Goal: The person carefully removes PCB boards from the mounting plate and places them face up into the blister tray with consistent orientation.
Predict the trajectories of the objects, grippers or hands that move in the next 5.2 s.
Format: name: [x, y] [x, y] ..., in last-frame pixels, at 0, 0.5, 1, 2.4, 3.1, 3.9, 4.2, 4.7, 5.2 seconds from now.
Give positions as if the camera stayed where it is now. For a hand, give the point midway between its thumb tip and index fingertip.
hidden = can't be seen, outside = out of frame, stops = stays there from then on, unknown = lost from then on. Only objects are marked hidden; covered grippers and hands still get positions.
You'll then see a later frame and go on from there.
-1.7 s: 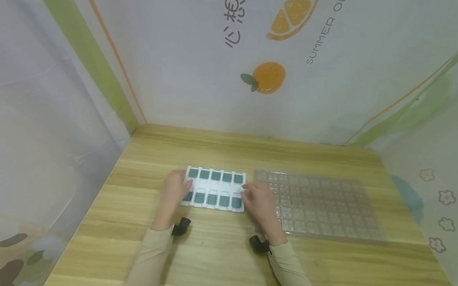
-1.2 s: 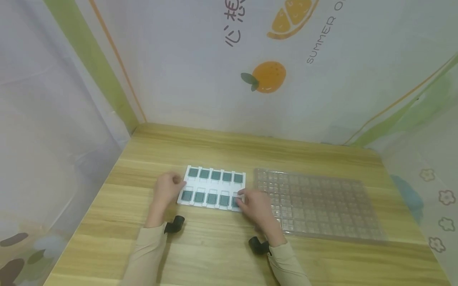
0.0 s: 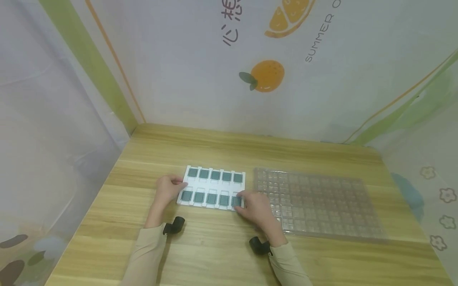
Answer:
small green square PCB: [236, 202] [237, 201] [239, 198] [256, 191] [265, 176] [262, 173] stops
right hand: [233, 202] [233, 202] [235, 200] [252, 192] [262, 178] [259, 175] stops

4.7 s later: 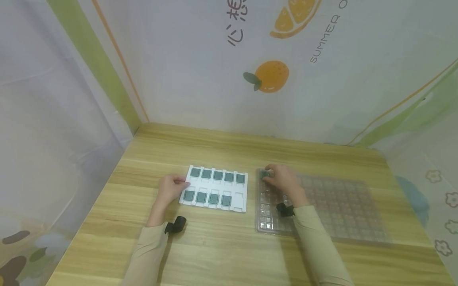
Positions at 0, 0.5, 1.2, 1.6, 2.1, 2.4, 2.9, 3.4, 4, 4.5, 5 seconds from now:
right hand: [261, 175] [261, 175] [259, 176] [257, 179] [254, 183] [250, 187] [240, 192] [232, 195] [226, 199] stops

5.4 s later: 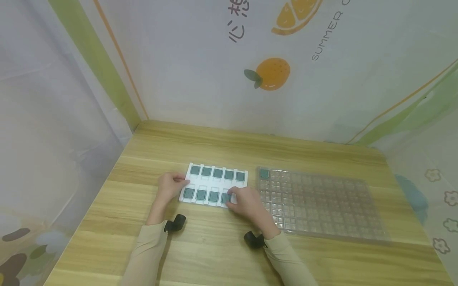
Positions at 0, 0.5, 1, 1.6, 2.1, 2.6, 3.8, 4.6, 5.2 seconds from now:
small green square PCB: [226, 198] [228, 196] [235, 195] [242, 192] [249, 191] [257, 190] [277, 177] stops
right hand: [224, 199] [227, 198] [233, 196] [241, 194] [247, 194] [254, 192] [275, 179] stops

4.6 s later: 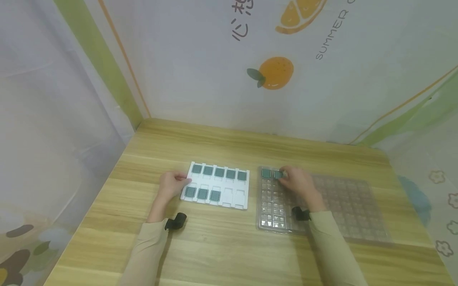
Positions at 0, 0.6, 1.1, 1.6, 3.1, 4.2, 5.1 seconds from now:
right hand: [277, 176] [276, 176] [275, 175] [271, 176] [249, 185] [233, 190] [222, 193]

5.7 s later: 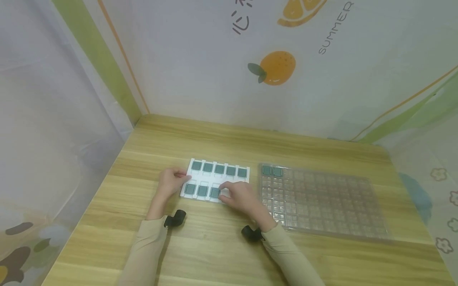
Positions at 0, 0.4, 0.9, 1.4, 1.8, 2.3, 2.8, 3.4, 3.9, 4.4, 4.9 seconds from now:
small green square PCB: [215, 192] [215, 192] [215, 192] [215, 192] [215, 192] [218, 191] [225, 189] [233, 185] [244, 183] [252, 183] [262, 180]
right hand: [215, 193] [213, 194] [212, 193] [213, 193] [213, 193] [216, 192] [223, 190] [231, 188] [241, 185] [249, 185] [259, 182]

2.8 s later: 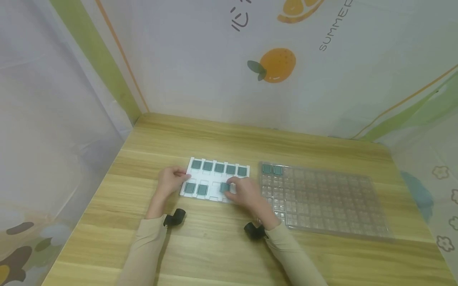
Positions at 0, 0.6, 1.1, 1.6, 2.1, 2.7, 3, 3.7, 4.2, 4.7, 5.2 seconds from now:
small green square PCB: [225, 188] [233, 184] [244, 182] [252, 182] [262, 179] [283, 171] [287, 170] stops
right hand: [223, 189] [231, 187] [241, 184] [249, 184] [259, 181] [280, 174] [285, 173] [288, 172] [288, 172] [287, 172] [282, 175]

